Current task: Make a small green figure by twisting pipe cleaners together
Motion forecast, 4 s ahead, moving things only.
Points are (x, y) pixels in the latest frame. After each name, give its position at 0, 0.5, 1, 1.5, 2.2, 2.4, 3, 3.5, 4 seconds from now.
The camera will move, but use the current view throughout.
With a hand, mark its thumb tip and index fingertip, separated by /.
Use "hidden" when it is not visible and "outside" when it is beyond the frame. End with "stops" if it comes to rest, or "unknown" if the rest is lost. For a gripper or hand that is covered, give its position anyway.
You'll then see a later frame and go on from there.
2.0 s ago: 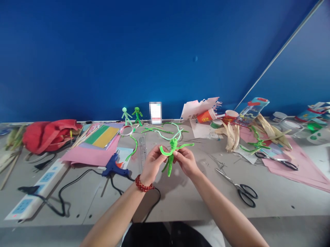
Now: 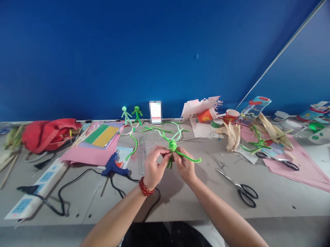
left hand: (170, 155)/(171, 154) (171, 154)/(168, 149) (171, 154)/(169, 151) (168, 152)/(167, 148) (167, 152)/(164, 149) (167, 152)/(165, 148) stops
right hand: (174, 152)/(172, 157) (174, 151)/(169, 155) (173, 151)/(169, 158) (170, 155)/(170, 158) stops

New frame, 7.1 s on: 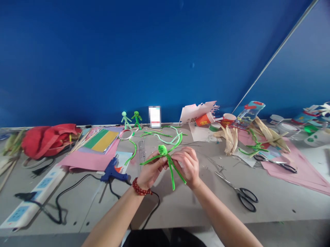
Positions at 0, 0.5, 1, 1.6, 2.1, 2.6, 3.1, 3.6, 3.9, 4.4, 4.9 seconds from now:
right hand: (175, 158)/(170, 158) (172, 158)/(172, 159) (172, 156)/(172, 158) (170, 157)/(172, 158) (172, 156)/(171, 154) (177, 156)/(177, 155) (171, 155)/(171, 157) (169, 157)/(172, 160) (169, 157)/(172, 159) (169, 156)/(170, 160) (169, 160)/(169, 162)

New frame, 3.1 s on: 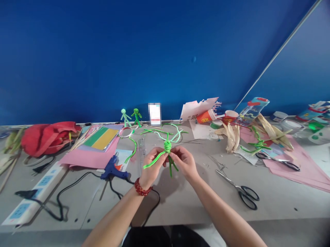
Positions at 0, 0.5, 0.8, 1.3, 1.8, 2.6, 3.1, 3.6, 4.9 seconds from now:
right hand: (171, 154)/(171, 155) (169, 155)/(172, 158) (169, 156)/(172, 157) (169, 155)/(170, 158) (170, 158)/(169, 161) (167, 158)/(164, 159) (170, 162)/(164, 166) (170, 163)/(166, 163) (174, 153)/(178, 153)

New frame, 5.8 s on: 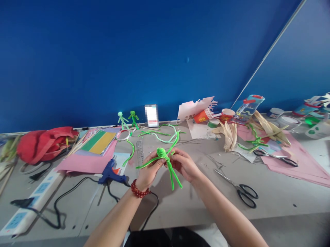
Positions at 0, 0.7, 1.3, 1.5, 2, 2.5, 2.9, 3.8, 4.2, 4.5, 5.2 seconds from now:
right hand: (169, 156)/(171, 156) (169, 155)/(168, 156) (166, 157)/(165, 158) (166, 157)/(165, 159) (168, 155)/(169, 158) (169, 154)/(171, 158) (168, 155)/(170, 159) (167, 157)/(165, 161) (169, 158)/(169, 164) (169, 156)/(168, 163) (170, 154)/(172, 162)

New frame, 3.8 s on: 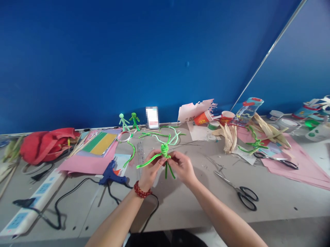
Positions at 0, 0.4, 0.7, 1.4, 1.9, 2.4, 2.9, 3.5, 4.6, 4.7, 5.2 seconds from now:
right hand: (167, 159)/(166, 162) (169, 159)/(169, 166) (170, 158)/(168, 164) (170, 156)/(172, 164) (169, 156)/(171, 163) (168, 157)/(170, 161) (167, 159)/(166, 159) (167, 159)/(167, 161) stops

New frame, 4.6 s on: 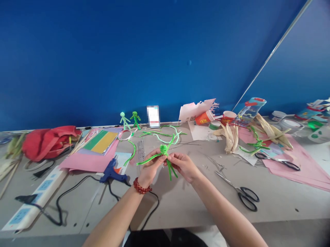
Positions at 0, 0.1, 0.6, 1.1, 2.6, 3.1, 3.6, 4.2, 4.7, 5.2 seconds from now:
left hand: (165, 157)/(162, 151) (165, 156)/(162, 152) (165, 155)/(164, 154) (166, 157)/(164, 155) (166, 156)/(165, 157) (164, 155)/(163, 157) (166, 155)/(165, 158) (172, 162)/(172, 161) (169, 161)/(172, 163) (160, 152)/(165, 155)
right hand: (168, 157)/(168, 162) (168, 156)/(167, 161) (169, 156)/(167, 162) (169, 155)/(168, 162) (167, 159)/(169, 164) (170, 159)/(171, 163) (175, 152)/(175, 152) (171, 155)/(171, 155) (172, 154)/(173, 154) (171, 154)/(172, 157)

